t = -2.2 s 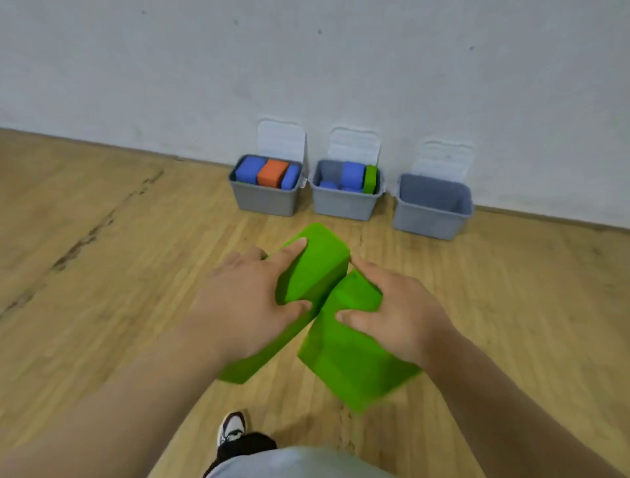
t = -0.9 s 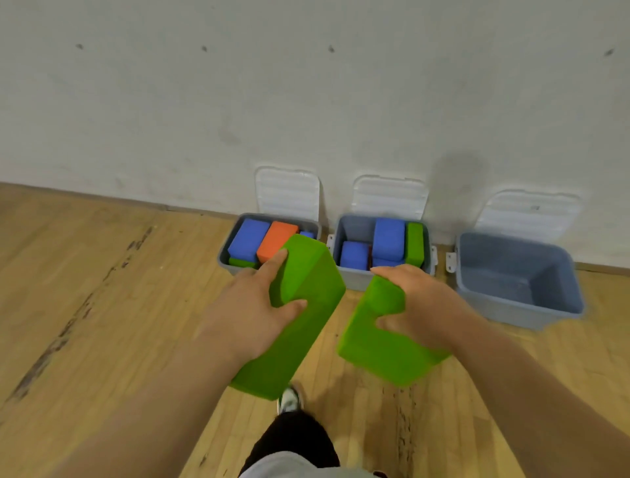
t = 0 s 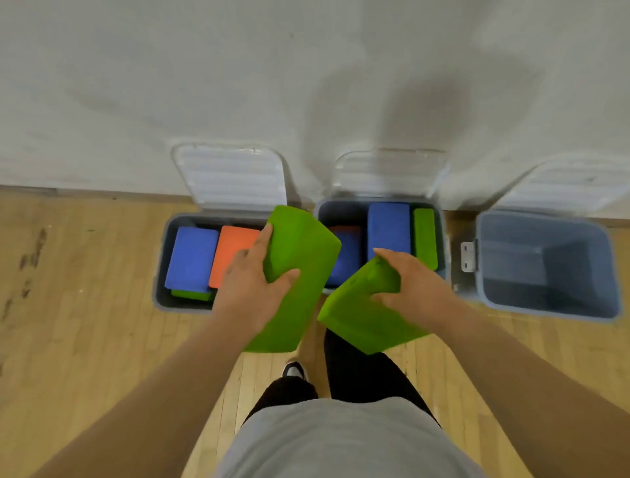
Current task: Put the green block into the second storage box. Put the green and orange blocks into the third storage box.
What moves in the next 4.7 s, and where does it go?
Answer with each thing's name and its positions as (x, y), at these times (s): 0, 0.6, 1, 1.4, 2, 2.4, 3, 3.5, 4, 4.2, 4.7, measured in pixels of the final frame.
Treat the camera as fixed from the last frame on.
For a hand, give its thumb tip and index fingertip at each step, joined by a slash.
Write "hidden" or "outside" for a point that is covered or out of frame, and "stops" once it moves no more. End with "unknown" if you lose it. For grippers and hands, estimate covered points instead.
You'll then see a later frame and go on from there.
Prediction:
green foam block: (292, 278) (303, 247) (317, 239) (346, 230) (347, 232) (347, 232) (347, 232) (347, 232) (347, 232) hidden hidden
green foam block: (369, 309) (351, 255) (343, 268) (343, 268) (343, 268) (343, 268) (343, 268) (343, 268) (343, 268) hidden hidden
left hand: (297, 267)/(264, 220) (301, 240)/(277, 227) (312, 232)/(294, 220) (349, 247)/(342, 216) (357, 239)/(346, 208) (386, 180)/(381, 132) (439, 165)/(405, 116) (460, 316)/(391, 304) outside outside outside
right hand: (374, 298)/(376, 248) (334, 235)/(331, 215) (364, 249)/(367, 227) (380, 254)/(388, 228) (377, 242)/(392, 220) (422, 192)/(459, 167) (492, 172)/(506, 131) (482, 271)/(441, 225) outside outside outside

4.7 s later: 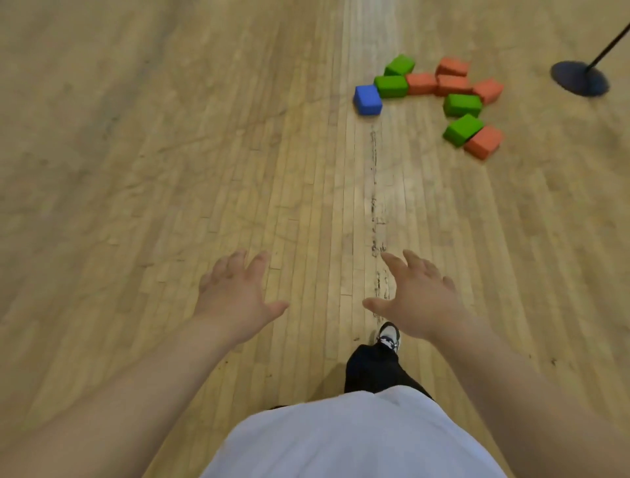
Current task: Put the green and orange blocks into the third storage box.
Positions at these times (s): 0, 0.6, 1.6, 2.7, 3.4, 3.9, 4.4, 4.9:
green foam block: (391, 86) (391, 86) (391, 86) (391, 86) (391, 86) (394, 84) (403, 59) outside
orange foam block: (421, 84) (421, 84) (421, 84) (421, 84) (421, 84) (420, 83) (432, 58) outside
left hand: (290, 296)/(263, 246) (396, 143)/(372, 111) (419, 16)/(407, 2) outside (408, 57)/(398, 54) (398, 80)/(395, 76) (409, 54)/(403, 54) outside
right hand: (364, 296)/(386, 246) (449, 139)/(461, 112) (453, 26)/(464, 19) outside (423, 59)/(414, 55) (418, 80)/(408, 76) (423, 51)/(420, 49) outside

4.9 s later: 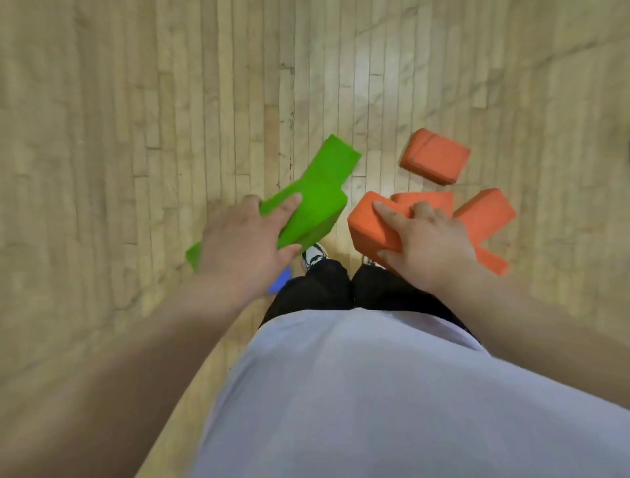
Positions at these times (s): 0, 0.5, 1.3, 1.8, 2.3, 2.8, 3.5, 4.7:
green foam block: (276, 227) (306, 320) outside outside outside outside outside outside
orange foam block: (408, 239) (445, 338) outside outside outside outside outside outside
left hand: (300, 240)/(293, 188) (332, 326)/(326, 260) outside outside outside outside outside outside
right hand: (378, 249)/(381, 197) (411, 339)/(430, 274) outside outside outside outside outside outside

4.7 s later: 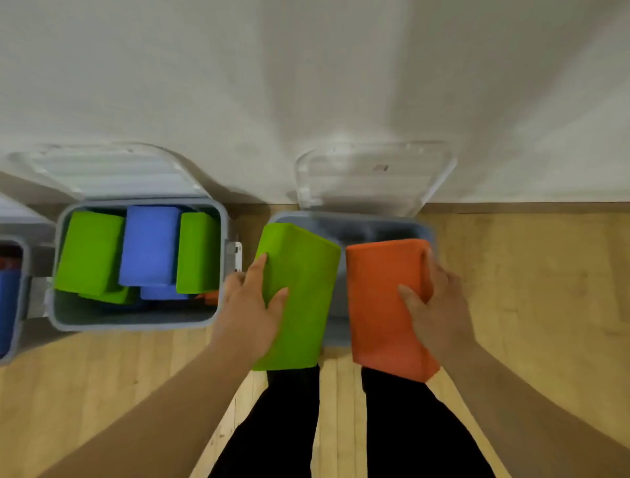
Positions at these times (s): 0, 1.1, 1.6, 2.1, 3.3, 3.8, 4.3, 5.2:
green foam block: (293, 296) (304, 276) (304, 276) (304, 276) hidden hidden hidden hidden
orange foam block: (391, 307) (350, 282) (350, 282) (350, 282) hidden hidden hidden hidden
left hand: (285, 284)/(260, 250) (313, 301)/(295, 265) (260, 331)/(229, 207) (411, 423)/(304, 316) unknown
right hand: (403, 284)/(431, 250) (349, 297)/(363, 264) (384, 333)/(440, 217) (542, 350)/(516, 218) unknown

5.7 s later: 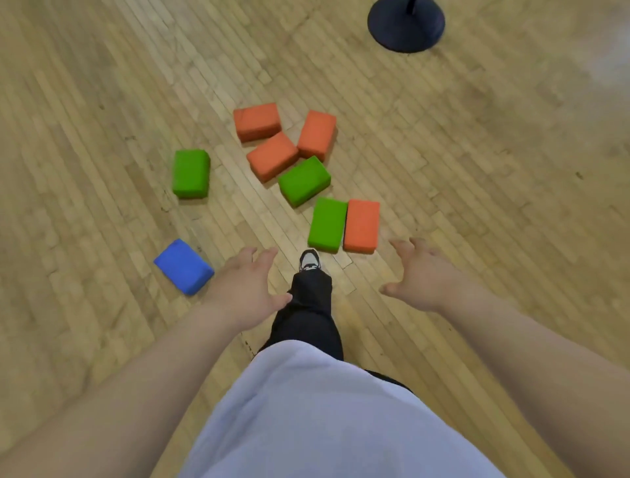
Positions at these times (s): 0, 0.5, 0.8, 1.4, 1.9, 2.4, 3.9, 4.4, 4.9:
green foam block: (328, 225) (328, 225) (328, 225) (331, 225) (348, 214) (367, 363) hidden hidden hidden
orange foam block: (361, 226) (361, 226) (361, 226) (362, 229) (374, 244) (365, 432) hidden hidden hidden
left hand: (292, 293)/(273, 245) (339, 188)/(337, 160) (340, 217)/(336, 192) (339, 218)/(337, 201) (354, 215)/(360, 183) (360, 384)/(399, 345) unknown
right hand: (378, 288)/(394, 236) (367, 196)/(380, 169) (355, 217)/(360, 190) (358, 223)/(358, 204) (375, 232)/(403, 216) (372, 419)/(429, 420) unknown

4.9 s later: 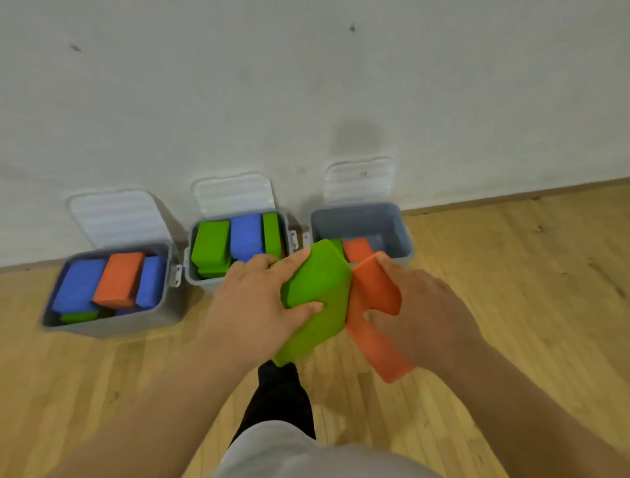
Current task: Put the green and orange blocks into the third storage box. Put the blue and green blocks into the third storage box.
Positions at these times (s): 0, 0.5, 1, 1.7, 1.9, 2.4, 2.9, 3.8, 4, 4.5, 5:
green foam block: (311, 301) (340, 199) (356, 188) (351, 256) (350, 260) (361, 261) (362, 271) (357, 265) stops
orange foam block: (380, 315) (382, 232) (390, 200) (390, 258) (384, 254) (389, 261) (383, 257) stops
left hand: (322, 299)/(303, 241) (347, 161)/(348, 135) (367, 147)/(356, 134) (355, 226)/(347, 221) (353, 228)/(347, 225) (360, 233)/(356, 227) (361, 243)/(349, 236) (345, 139)/(334, 121) (354, 132)/(343, 112) (403, 137)/(374, 128) (407, 221)/(367, 230)
right hand: (365, 307)/(382, 247) (372, 185)/(395, 159) (393, 161)/(396, 145) (372, 226)/(373, 226) (369, 228)/(372, 222) (378, 245)/(382, 234) (373, 257)/(372, 243) (365, 146)/(375, 131) (375, 136)/(384, 123) (426, 132)/(419, 117) (410, 200)/(372, 190)

